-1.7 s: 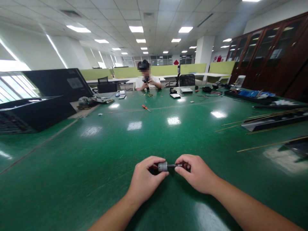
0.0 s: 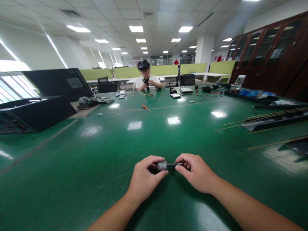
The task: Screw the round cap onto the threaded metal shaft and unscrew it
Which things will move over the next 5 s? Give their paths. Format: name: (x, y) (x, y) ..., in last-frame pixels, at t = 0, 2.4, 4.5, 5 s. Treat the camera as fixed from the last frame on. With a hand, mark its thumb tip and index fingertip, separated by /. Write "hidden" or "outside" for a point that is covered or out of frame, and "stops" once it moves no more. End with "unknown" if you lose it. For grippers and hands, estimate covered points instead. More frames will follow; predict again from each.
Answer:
dark round screw cap: (180, 164) (169, 212) hidden hidden
left hand: (165, 171)/(165, 161) outside/(175, 228) unknown
right hand: (178, 167)/(176, 167) (173, 225)/(165, 212) (178, 220)/(164, 205) (178, 223)/(164, 206)

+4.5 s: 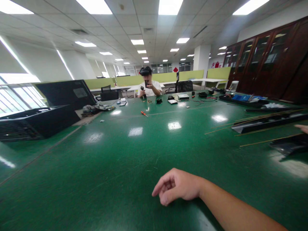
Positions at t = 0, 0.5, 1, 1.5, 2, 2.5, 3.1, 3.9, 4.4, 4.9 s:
silver cylindrical motor with threaded shaft: hidden hidden (118, 173) (154, 170) (156, 173) stops
dark round screw cap: hidden hidden hidden (165, 169) (168, 172) stops
right hand: (161, 209)/(153, 199) (162, 211)/(152, 200) (164, 176)/(160, 164) (167, 179)/(162, 163) (167, 177)/(161, 175) (165, 178)/(163, 177) (166, 178)/(164, 178) unknown

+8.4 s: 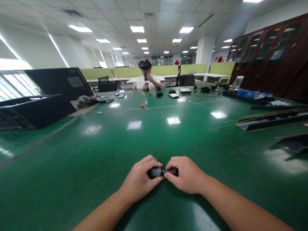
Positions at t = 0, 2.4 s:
right hand: (167, 175)/(167, 175) (155, 196)/(154, 192)

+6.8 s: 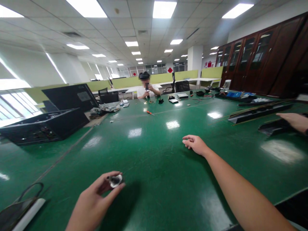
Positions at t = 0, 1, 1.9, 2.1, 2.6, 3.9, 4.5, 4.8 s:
right hand: (183, 142)/(182, 140) (173, 159)/(170, 153) (172, 156)/(171, 155) (172, 156)/(171, 156) (172, 156)/(171, 156) (173, 155)/(173, 155) stops

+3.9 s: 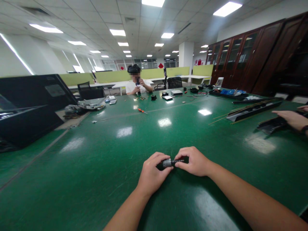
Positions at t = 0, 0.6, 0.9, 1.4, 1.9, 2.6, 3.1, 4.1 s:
dark round screw cap: (180, 160) (180, 160) (180, 159) (181, 159) (181, 158) (181, 157) (182, 156) (185, 153)
left hand: (171, 167)/(171, 159) (170, 166)/(170, 159) (170, 166)/(170, 158) (170, 165)/(170, 158) (169, 165)/(169, 158) (168, 164)/(169, 157) (168, 164)/(168, 156) (167, 162)/(166, 155)
right hand: (176, 165)/(175, 164) (177, 164)/(176, 163) (177, 163)/(176, 162) (177, 163)/(176, 161) (177, 162)/(177, 161) (178, 161)/(177, 160) (179, 160)/(178, 159) (182, 156)/(181, 155)

